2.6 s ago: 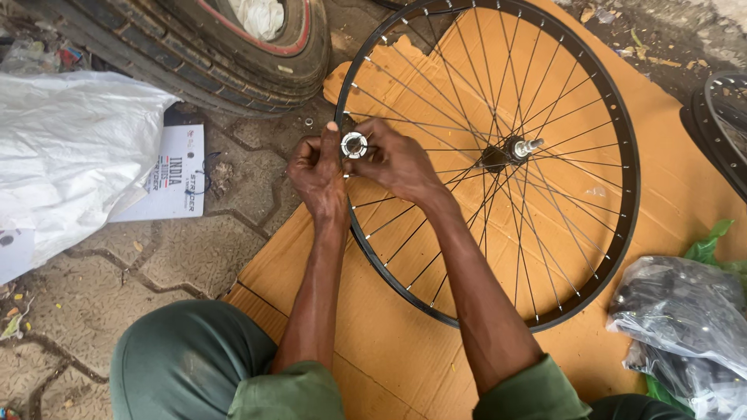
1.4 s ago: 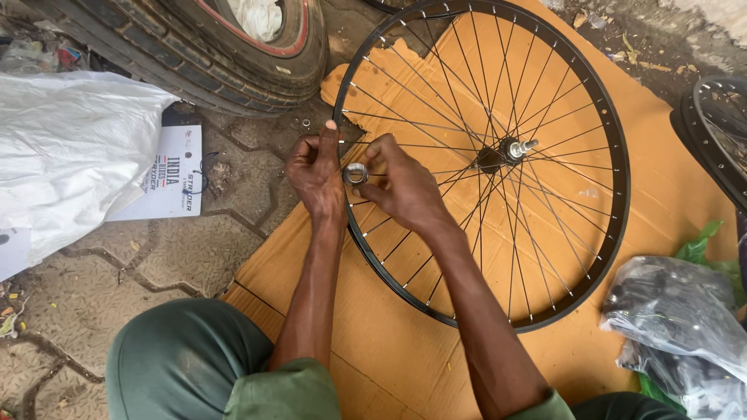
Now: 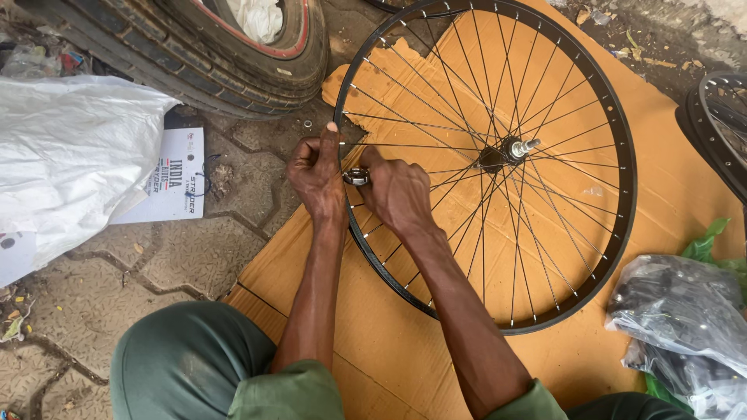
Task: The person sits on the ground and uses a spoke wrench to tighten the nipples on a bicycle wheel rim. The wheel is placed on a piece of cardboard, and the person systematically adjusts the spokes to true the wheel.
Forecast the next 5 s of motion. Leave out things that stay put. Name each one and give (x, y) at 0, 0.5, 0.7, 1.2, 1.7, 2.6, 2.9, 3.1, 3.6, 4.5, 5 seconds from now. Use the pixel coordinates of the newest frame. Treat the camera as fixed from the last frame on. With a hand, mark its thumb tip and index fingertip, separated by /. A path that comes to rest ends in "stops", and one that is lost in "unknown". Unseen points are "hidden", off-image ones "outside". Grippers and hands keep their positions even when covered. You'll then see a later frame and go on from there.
round silver spoke wrench: (357, 176) (354, 173) (363, 143) (356, 145) (356, 144) (355, 148) (356, 149) (356, 145) (356, 145) (355, 147) (364, 175)
left hand: (329, 128)/(335, 151) (331, 126)/(336, 149) (332, 123)/(342, 122) (331, 125)/(336, 153) (330, 125)/(337, 146) (328, 126)/(333, 153) stops
right hand: (368, 185)/(372, 168) (359, 192)/(369, 185) (363, 159)/(371, 149) (358, 157)/(351, 135) (352, 158)/(352, 130) (358, 168)/(361, 150) (358, 168)/(363, 147) (345, 160)/(348, 142) (349, 148)/(362, 137) (350, 158)/(362, 150) (368, 189)/(360, 166)

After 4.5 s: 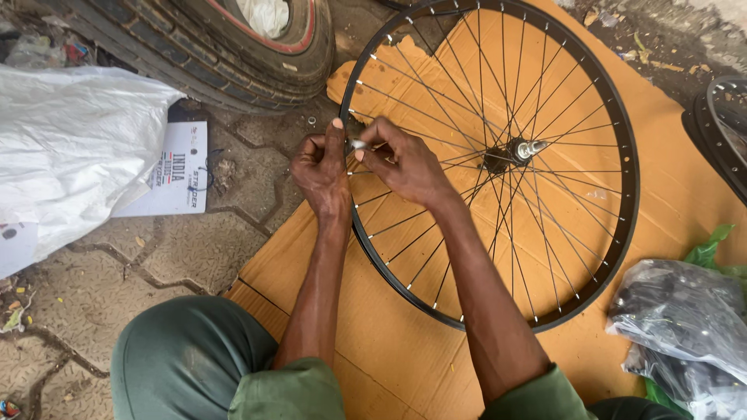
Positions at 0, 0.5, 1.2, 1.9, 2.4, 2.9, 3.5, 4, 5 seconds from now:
round silver spoke wrench: (358, 145) (367, 173) (359, 171) (360, 169) (359, 169) (361, 169) (360, 172) (353, 165) (356, 140)
right hand: (353, 156)/(365, 148) (371, 187)/(363, 164) (374, 182)/(377, 164) (363, 188)/(378, 162) (357, 185)/(375, 159) (361, 187)/(374, 157) (372, 180)/(371, 160) (367, 175)/(368, 171) (348, 153)/(359, 134)

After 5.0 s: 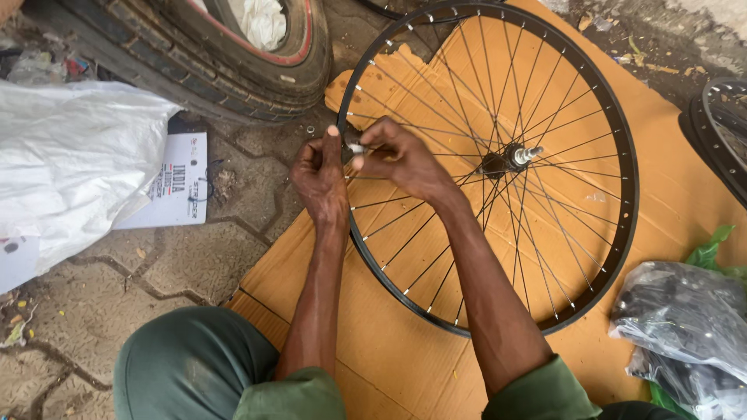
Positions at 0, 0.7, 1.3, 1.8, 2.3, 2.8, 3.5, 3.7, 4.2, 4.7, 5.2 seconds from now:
round silver spoke wrench: (355, 148) (357, 146) (358, 149) (358, 147) (357, 146) (357, 146) (357, 149) (359, 148) (376, 162) (357, 178) (359, 178)
right hand: (347, 161)/(358, 142) (346, 169)/(354, 143) (370, 168)/(372, 153) (360, 169)/(361, 149) (350, 157)/(357, 147) (350, 150)/(358, 146) (357, 160)/(363, 146) (355, 168)/(363, 149) (378, 179)/(378, 151) (364, 191)/(370, 170) (347, 194)/(354, 177)

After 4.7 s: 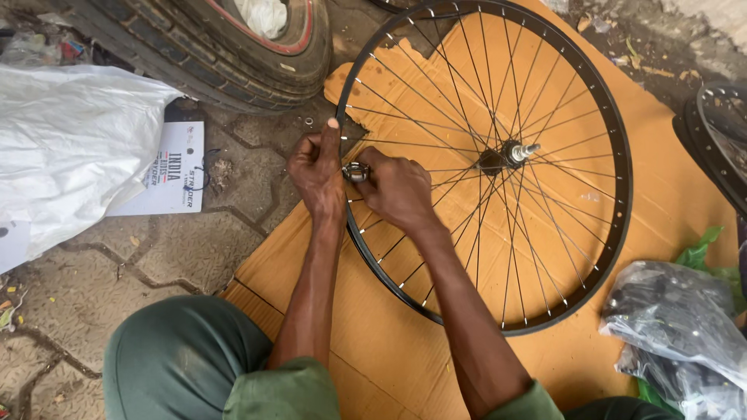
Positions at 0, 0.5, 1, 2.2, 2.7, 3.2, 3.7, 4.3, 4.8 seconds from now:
round silver spoke wrench: (355, 171) (356, 171) (358, 167) (352, 173) (357, 171) (351, 170) (361, 195) (351, 144) (354, 144)
left hand: (330, 123)/(335, 150) (330, 122)/(337, 149) (331, 122)/(337, 151) (328, 124)/(334, 150) (331, 125)/(337, 149) (329, 121)/(335, 146) (332, 119)/(334, 150) (335, 119)/(341, 131) (330, 118)/(335, 149)
right hand: (362, 184)/(367, 164) (344, 187)/(352, 170) (354, 187)/(357, 166) (350, 180)/(359, 174) (359, 160)/(370, 173) (355, 184)/(363, 178) (358, 209)/(345, 180) (352, 147)/(364, 148) (347, 153)/(353, 126)

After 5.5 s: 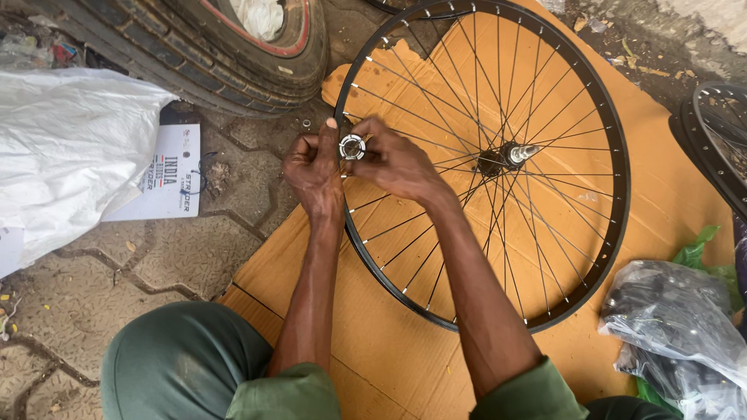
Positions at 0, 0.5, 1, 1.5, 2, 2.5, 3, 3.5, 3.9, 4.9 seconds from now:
round silver spoke wrench: (351, 147) (350, 148) (349, 148) (348, 151) (350, 148) (354, 173) stops
right hand: (350, 169)/(353, 144) (348, 169)/(355, 149) (345, 171)/(353, 150) (353, 154)/(357, 145) (349, 153)/(366, 148) (356, 188)/(356, 165) (367, 185)/(366, 166) (363, 184)/(360, 168) (353, 185)/(363, 156) (345, 192)/(361, 188)

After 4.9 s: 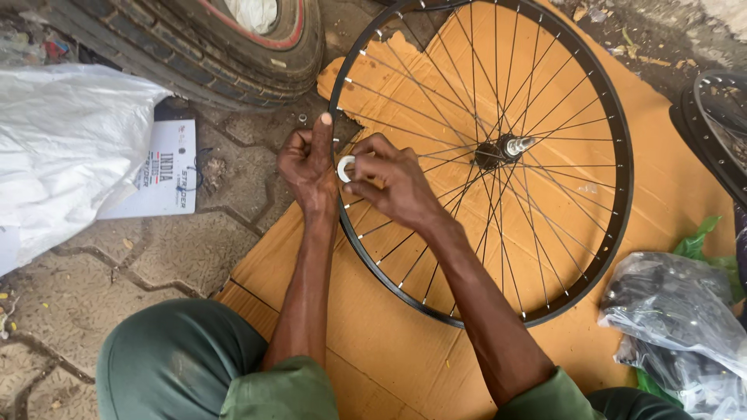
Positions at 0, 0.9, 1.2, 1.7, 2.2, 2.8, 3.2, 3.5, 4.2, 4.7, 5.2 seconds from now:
round silver spoke wrench: (347, 169) (344, 170) (360, 127) (354, 149) (343, 149) (345, 149) (348, 151) (347, 147) (347, 147) (374, 159) (352, 182)
left hand: (321, 116)/(323, 150) (325, 114)/(326, 146) (325, 116)/(333, 123) (324, 113)/(321, 157) (322, 114)/(318, 158) (323, 115)/(318, 160) (323, 114)/(320, 155) (324, 114)/(320, 157) (324, 117)/(324, 159) (325, 116)/(320, 157) (324, 115)/(323, 151)
right hand: (342, 187)/(359, 183) (351, 180)/(353, 175) (359, 143)/(365, 107) (356, 167)/(359, 152) (344, 156)/(363, 154) (347, 155)/(360, 155) (347, 171)/(348, 154) (340, 159)/(357, 156) (341, 163)/(356, 157) (369, 171)/(370, 146) (359, 194)/(366, 181)

